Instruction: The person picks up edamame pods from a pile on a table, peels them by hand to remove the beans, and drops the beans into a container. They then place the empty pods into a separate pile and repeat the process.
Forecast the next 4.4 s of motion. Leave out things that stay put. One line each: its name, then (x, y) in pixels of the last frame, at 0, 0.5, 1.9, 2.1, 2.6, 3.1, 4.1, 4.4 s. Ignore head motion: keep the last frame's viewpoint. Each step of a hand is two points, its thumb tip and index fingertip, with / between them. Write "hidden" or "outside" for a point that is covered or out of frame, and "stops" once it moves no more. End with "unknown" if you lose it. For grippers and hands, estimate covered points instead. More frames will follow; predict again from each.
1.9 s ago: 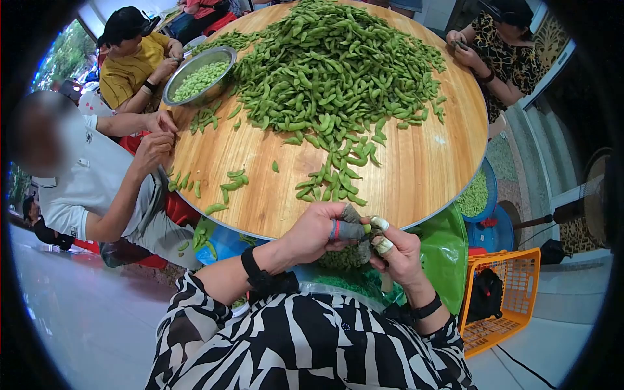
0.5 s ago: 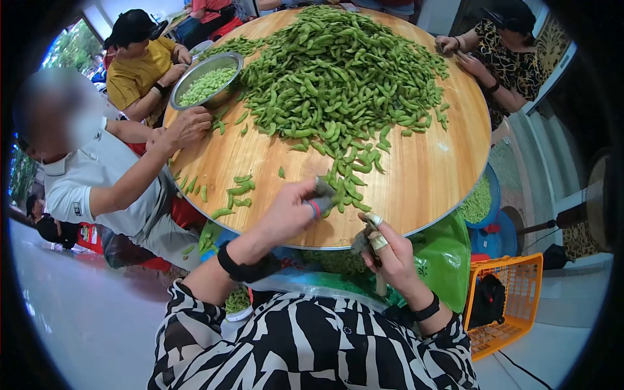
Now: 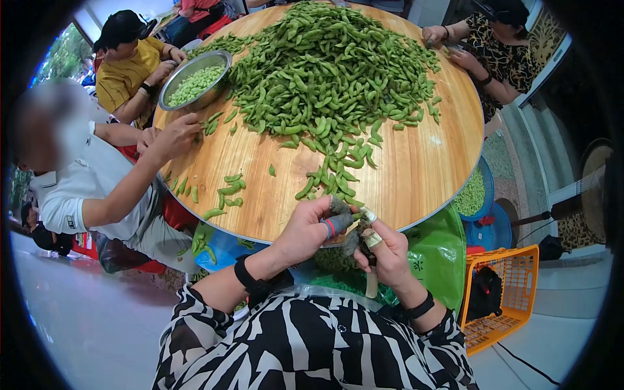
green edamame pod: (355, 217) (357, 231) (366, 232) (364, 238) (363, 249) (360, 255) (253, 178) (253, 178)
left hand: (351, 218)/(357, 211) (344, 224)/(357, 224) (356, 242)/(361, 231) (351, 247)/(354, 238) (354, 252)/(356, 239) (352, 267)/(355, 256) (346, 217)/(352, 207) (352, 219)/(359, 208)
right hand: (368, 232)/(354, 210) (370, 236)/(352, 223) (371, 239)/(370, 230) (371, 245)/(374, 234) (363, 260)/(371, 249) (369, 268)/(372, 258) (371, 229)/(359, 206) (371, 229)/(359, 206)

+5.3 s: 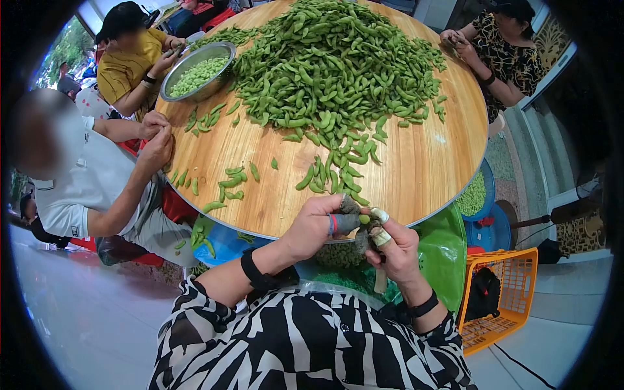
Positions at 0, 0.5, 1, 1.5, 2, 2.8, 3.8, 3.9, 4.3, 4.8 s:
green edamame pod: (363, 218) (372, 225) (370, 227) (366, 222) (366, 226) (263, 170) stops
green edamame pod: (306, 177) (306, 177) (306, 177) (306, 177) (306, 177) (306, 177) (363, 213) stops
left hand: (358, 216)/(366, 213) (362, 228)/(365, 224) (362, 236)/(367, 222) (360, 225)/(366, 214) (359, 226)/(366, 218) (288, 184)/(287, 169) (354, 221)/(357, 206) (354, 222)/(357, 207) (353, 221)/(360, 210) (357, 225)/(364, 213)
right hand: (376, 232)/(363, 211) (377, 231)/(373, 218) (382, 227)/(370, 217) (378, 234)/(365, 212) (374, 237)/(364, 216) (364, 254)/(359, 239) (376, 230)/(359, 209) (376, 229)/(359, 210) (380, 227)/(361, 212) (374, 233)/(360, 211)

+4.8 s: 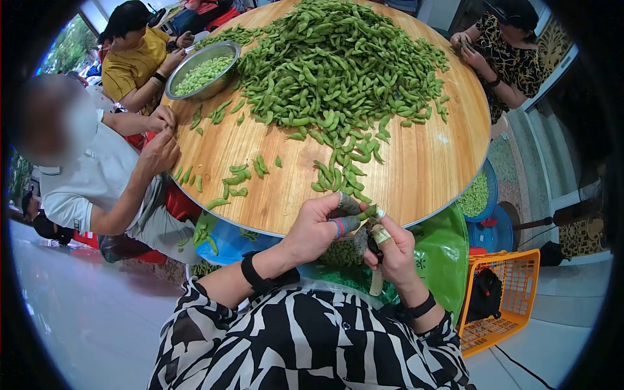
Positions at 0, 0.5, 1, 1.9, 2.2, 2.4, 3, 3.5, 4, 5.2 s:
small knife with pale handle: (378, 261) (379, 261) (383, 269) (386, 262) (391, 236) (388, 238) hidden hidden (376, 262) (385, 257)
green edamame pod: (367, 214) (367, 217) (369, 223) (370, 222) (376, 224) (369, 226) (370, 246) (373, 251) (252, 171) (258, 167)
left hand: (359, 221)/(366, 209) (356, 221)/(359, 211) (359, 229)/(368, 222) (356, 220)/(360, 230) (352, 233)/(353, 233) (361, 239)/(360, 236) (360, 259)/(358, 252) (368, 272)/(377, 250) (275, 193)/(279, 183) (328, 179)/(332, 169)
right hand: (376, 230)/(362, 208) (377, 228)/(361, 211) (382, 229)/(361, 217) (376, 230)/(370, 220) (377, 234)/(386, 215) (380, 241)/(378, 216) (375, 247)/(374, 236) (383, 258)/(384, 247) (370, 262)/(372, 246) (381, 226)/(368, 205)

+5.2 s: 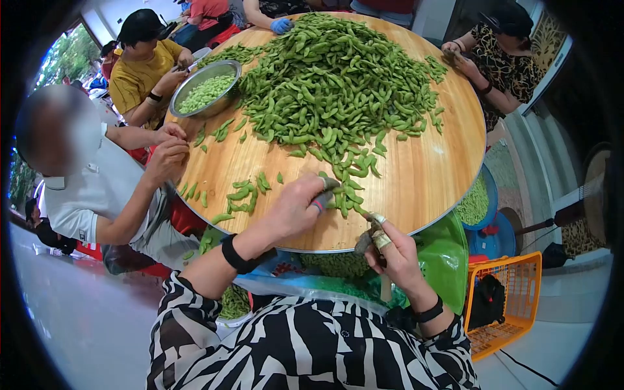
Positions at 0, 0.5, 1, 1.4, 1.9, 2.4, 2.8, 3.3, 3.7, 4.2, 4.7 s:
small knife with pale handle: (383, 267) (380, 271) (382, 274) (381, 273) (384, 275) (383, 279) (381, 271) (390, 244) (381, 253) (373, 262) (383, 267)
green edamame pod: (332, 191) (370, 217) (372, 216) (371, 218) (374, 225) (374, 223) (371, 217) (370, 229) (367, 245) (314, 218) (264, 191)
left hand: (327, 194)/(330, 185) (356, 223)/(361, 211) (356, 226)/(358, 208) (354, 228)/(356, 208) (355, 229)/(357, 210) (359, 227)/(360, 213) (357, 227)/(360, 215) (352, 236)/(356, 236) (352, 254)/(354, 249) (304, 188)/(302, 178) (332, 193)/(333, 181)
right hand: (378, 238)/(365, 218) (382, 236)/(367, 215) (383, 235)/(366, 214) (382, 236)/(364, 216) (384, 236)/(365, 222) (383, 237)/(363, 223) (379, 231)/(365, 216) (372, 238)/(382, 219) (375, 250)/(377, 235) (367, 263)/(361, 242) (377, 242)/(365, 225)

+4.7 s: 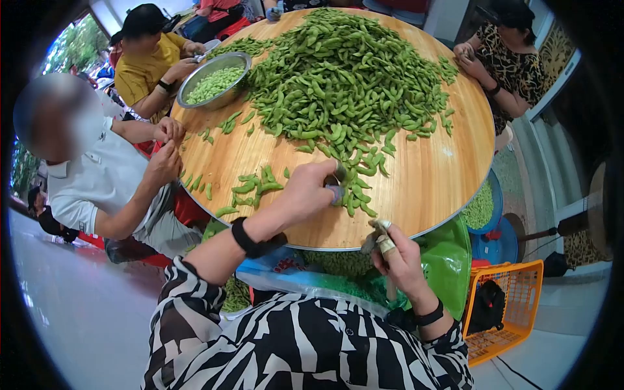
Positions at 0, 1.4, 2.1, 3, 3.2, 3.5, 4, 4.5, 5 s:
small knife with pale handle: (388, 268) (388, 277) (385, 272) (386, 254) (394, 254) (381, 262) (375, 265) (381, 272) (375, 270)
green edamame pod: (336, 179) (375, 224) (377, 220) (367, 253) (359, 237) (360, 250) (270, 182) (269, 174) (269, 174)
green edamame pod: hidden hidden hidden (322, 204) (322, 204) (322, 204) (322, 204) (313, 206) (361, 221)
left hand: (340, 190)/(341, 178) (357, 234)/(371, 220) (359, 220)/(366, 225) (350, 258)/(360, 251) (341, 247)/(347, 235) (352, 249)/(360, 233) (292, 194)/(293, 183) (310, 209)/(307, 199) (353, 222)/(355, 214)
right hand: (383, 243)/(372, 225) (390, 234)/(373, 221) (391, 235)/(375, 222) (381, 251)/(379, 241) (382, 252)/(383, 240) (364, 258)/(370, 248) (367, 266)/(365, 256) (375, 251)/(362, 243) (371, 243)/(363, 219)

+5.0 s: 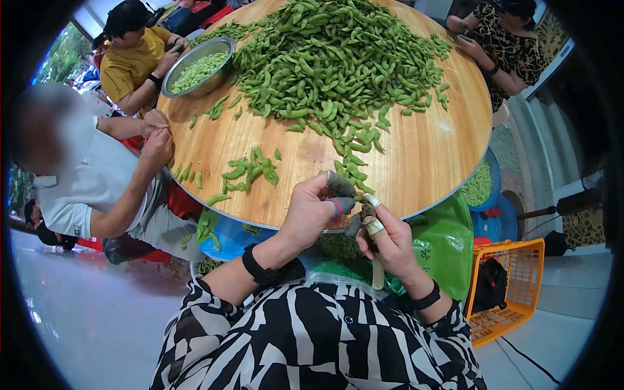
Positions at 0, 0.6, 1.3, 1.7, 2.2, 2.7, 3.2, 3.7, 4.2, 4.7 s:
small knife with pale handle: (375, 252) (378, 252) hidden hidden (379, 247) (376, 251) (378, 250) (384, 252) (381, 255) (386, 231)
green edamame pod: (358, 199) (359, 200) (365, 213) (278, 160) (272, 152) stops
green edamame pod: hidden hidden (324, 177) (324, 177) (316, 177) (358, 199) (359, 203) (365, 204) (364, 209) (366, 222)
left hand: (350, 201)/(351, 193) (355, 204)/(354, 186) (361, 205)/(363, 191) (307, 185)/(307, 176) (317, 183)/(316, 172) (352, 203)/(353, 182) (354, 205)/(350, 178) (352, 212)/(358, 198) (355, 215)/(365, 202) (361, 226)/(366, 219)
right hand: (370, 222)/(359, 197) (373, 220)/(360, 194) (373, 226)/(370, 203) (368, 242)/(366, 228) (373, 233)/(363, 215) (375, 214)/(359, 193) (372, 217)/(357, 198) (381, 215)/(362, 198) (375, 220)/(359, 201) (370, 226)/(370, 218)

